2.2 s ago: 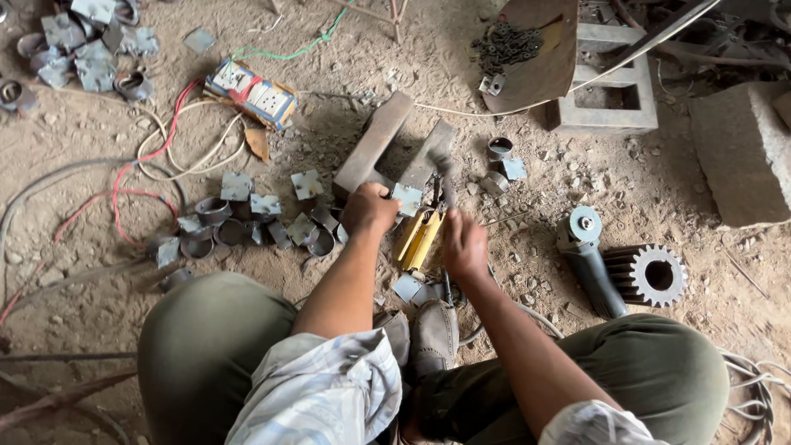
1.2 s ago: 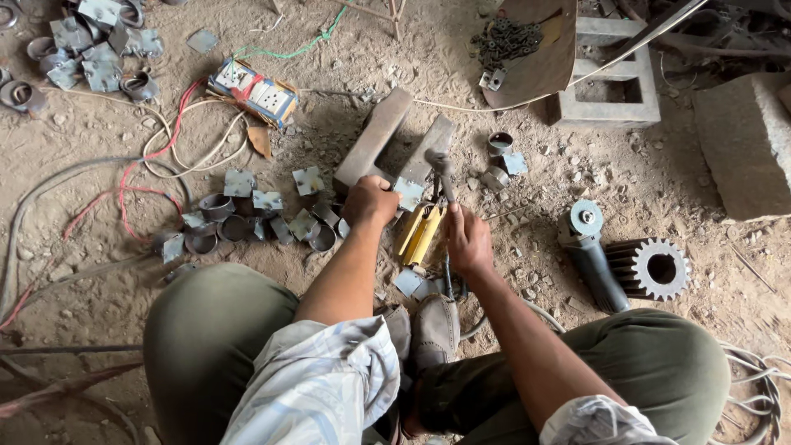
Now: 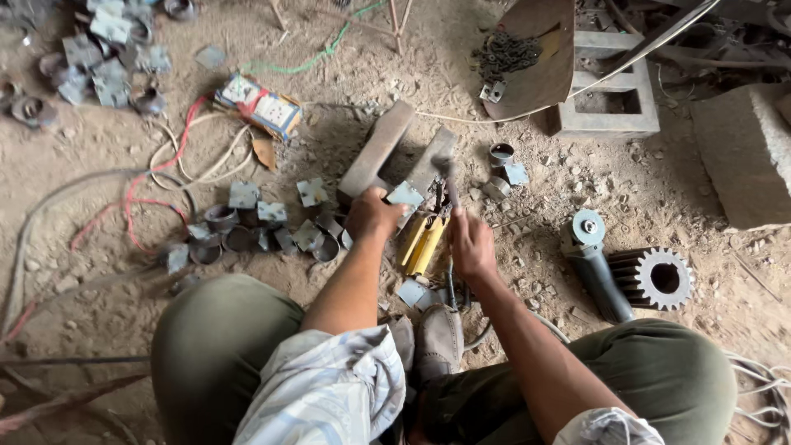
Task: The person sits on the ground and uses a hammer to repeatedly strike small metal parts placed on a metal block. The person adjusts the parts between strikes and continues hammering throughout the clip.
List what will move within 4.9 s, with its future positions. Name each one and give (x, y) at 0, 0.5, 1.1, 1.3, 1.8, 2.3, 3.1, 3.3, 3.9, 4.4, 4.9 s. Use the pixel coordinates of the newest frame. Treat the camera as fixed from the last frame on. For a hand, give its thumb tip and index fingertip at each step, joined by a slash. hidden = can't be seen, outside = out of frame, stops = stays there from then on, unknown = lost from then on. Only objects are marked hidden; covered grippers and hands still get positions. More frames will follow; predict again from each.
ball-peen hammer: (454, 200) (451, 216) (443, 190) (437, 215) (442, 195) (572, 118) (509, 174) (460, 214) (434, 228) (430, 231) (475, 219)
metal ring with square plate: (404, 199) (414, 201) (412, 201) (409, 200) (409, 200) (421, 196) (497, 165) stops
metal ring with square plate: (329, 222) (329, 222) (329, 222) (329, 222) (329, 222) (329, 222) hidden hidden hidden (386, 144) (415, 185)
left hand: (405, 208)/(384, 197) (412, 209)/(394, 197) (404, 212)/(385, 199) (405, 210)/(391, 200) (406, 208)/(390, 195) (420, 212)/(416, 174) (331, 224)/(316, 206) (327, 222)/(339, 216) (327, 211)/(326, 207) (390, 160)/(381, 144) (408, 203)/(405, 192)
right hand: (462, 215)/(454, 237) (455, 218)/(448, 250) (452, 204)/(444, 226) (438, 220)/(437, 250) (447, 206)/(437, 225) (559, 147)/(546, 168) (500, 191)/(494, 204) (461, 226)/(457, 240) (451, 245)/(450, 253) (445, 249)/(441, 243) (500, 235)/(493, 226)

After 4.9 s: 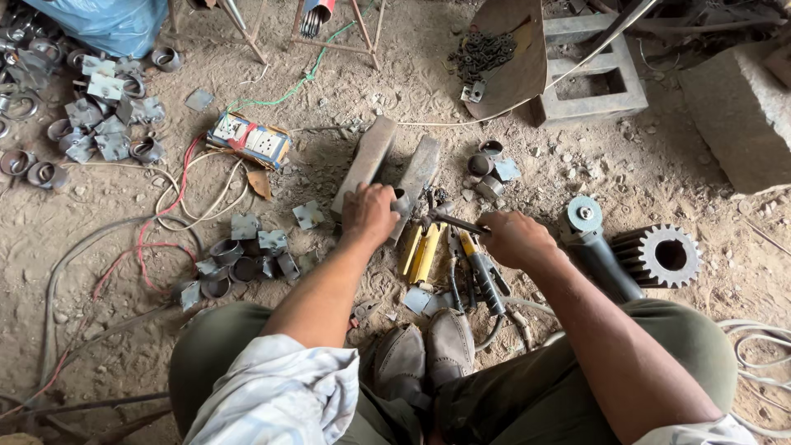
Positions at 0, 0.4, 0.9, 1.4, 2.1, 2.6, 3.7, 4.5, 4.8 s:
ball-peen hammer: (460, 224) (463, 233) (462, 239) (466, 244) (466, 248) (467, 251) (473, 250) (466, 207) (475, 179)
metal ring with square plate: (397, 198) (383, 198) (397, 194) hidden hidden hidden (402, 218) (397, 215) (398, 213)
left hand: (394, 216)/(389, 206) (384, 220)/(385, 216) (398, 209)/(392, 186) (390, 238)/(388, 218) (410, 203)/(406, 172) (391, 235)/(381, 217) (403, 200)/(403, 213) (398, 219)/(382, 192) (402, 224)/(373, 208)
right hand: (485, 237)/(479, 228) (490, 239)/(480, 230) (482, 245)/(475, 234) (483, 249)/(476, 237) (478, 254)/(480, 243) (475, 256)/(475, 240) (477, 260)/(484, 245) (479, 221)/(478, 214) (475, 206)/(463, 233)

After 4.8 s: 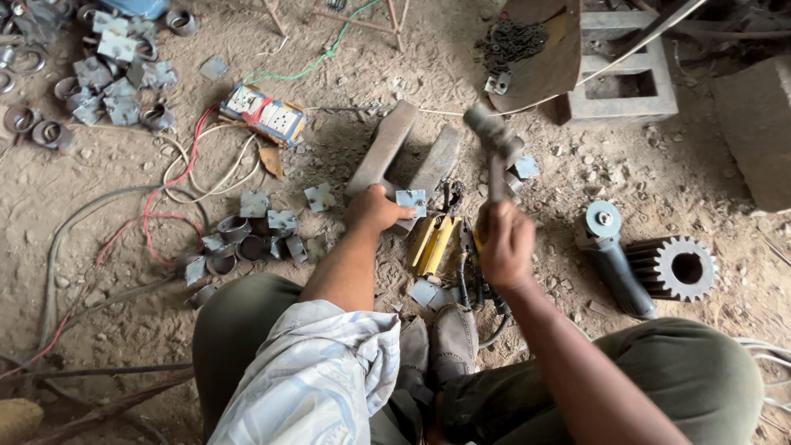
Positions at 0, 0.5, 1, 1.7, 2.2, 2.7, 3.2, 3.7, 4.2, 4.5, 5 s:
ball-peen hammer: (497, 176) (454, 215) (449, 214) (437, 216) (449, 213) (447, 214) (457, 206) (462, 203) (465, 202) (465, 193) (453, 203)
right hand: (495, 204)/(479, 230) (465, 227)/(456, 250) (457, 228)/(453, 253) (445, 224)/(447, 251) (456, 226)/(454, 254) (460, 231)/(453, 248) (466, 227)/(461, 253) (468, 225)/(461, 242) (468, 216)/(460, 238) (468, 215)/(459, 238) (459, 214)/(455, 237)

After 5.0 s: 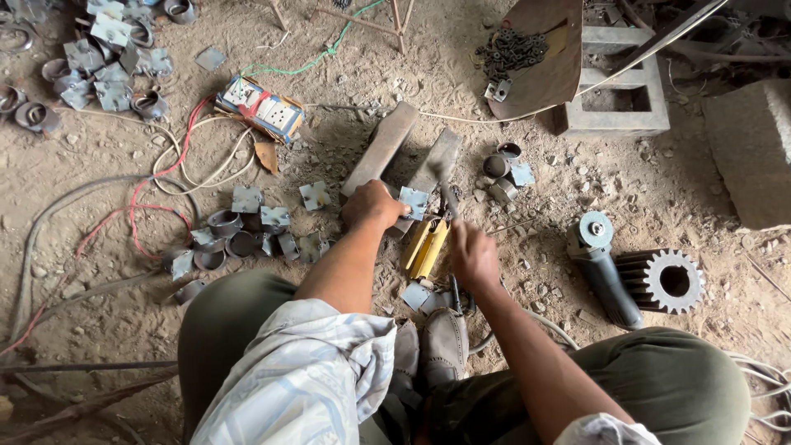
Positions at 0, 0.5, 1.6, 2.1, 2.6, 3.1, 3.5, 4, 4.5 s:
ball-peen hammer: (452, 206) (449, 208) (451, 194) (449, 206) (458, 192) (444, 210) (433, 217) (428, 215) (445, 206)
left hand: (409, 211)/(387, 203) (408, 209)/(386, 201) (413, 223)/(398, 194) (404, 213)/(387, 199) (410, 211)/(383, 204) (407, 211)/(383, 200) (401, 212)/(381, 206) (398, 210)/(377, 201) (377, 194)/(367, 194)
right hand: (458, 218)/(452, 242) (453, 220)/(451, 242) (458, 214)/(451, 240) (455, 225)/(448, 248) (460, 216)/(451, 240) (452, 222)/(446, 246) (442, 223)/(441, 248) (436, 227)/(440, 255) (451, 220)/(449, 246)

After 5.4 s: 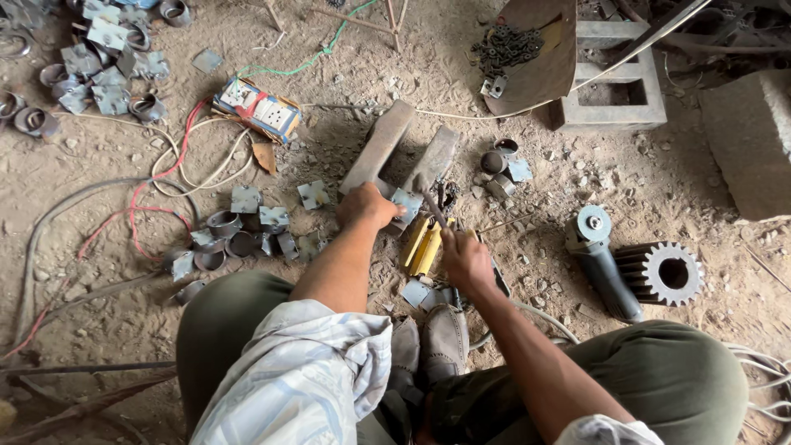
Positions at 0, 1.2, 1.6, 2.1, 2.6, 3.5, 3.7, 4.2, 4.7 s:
ball-peen hammer: (440, 219) (444, 212) (449, 202) (441, 222) (454, 207) (456, 192) (467, 192) (442, 206) (448, 206)
left hand: (403, 210)/(373, 207) (382, 205)/(369, 199) (401, 217)/(387, 181) (404, 216)/(382, 200) (401, 216)/(381, 197) (388, 215)/(392, 192) (408, 220)/(379, 174) (397, 214)/(368, 206) (397, 215)/(367, 203)
right hand: (445, 229)/(443, 252) (450, 226)/(448, 254) (451, 220)/(444, 245) (450, 235)/(446, 258) (460, 225)/(450, 249) (463, 211)/(455, 239) (472, 210)/(461, 232) (448, 225)/(442, 251) (449, 218)/(443, 243)

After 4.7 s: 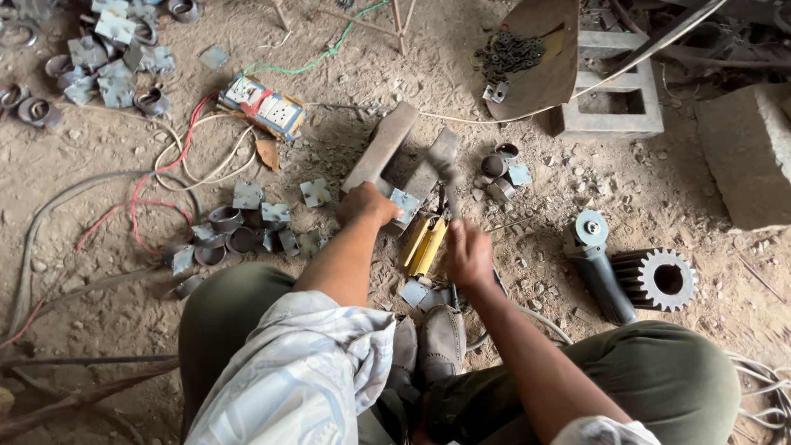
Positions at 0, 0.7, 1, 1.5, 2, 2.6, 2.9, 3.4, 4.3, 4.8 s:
ball-peen hammer: (452, 204) (458, 221) (451, 217) (443, 214) (449, 213) (436, 232) (444, 230) (440, 221) (449, 202) (452, 207)
right hand: (454, 217)/(447, 242) (462, 233)/(456, 257) (460, 235)/(458, 259) (449, 228)/(449, 255) (457, 231)/(454, 256) (445, 237)/(443, 261) (452, 236)/(448, 262) (450, 235)/(446, 258) (453, 224)/(444, 245) (459, 222)/(450, 250)

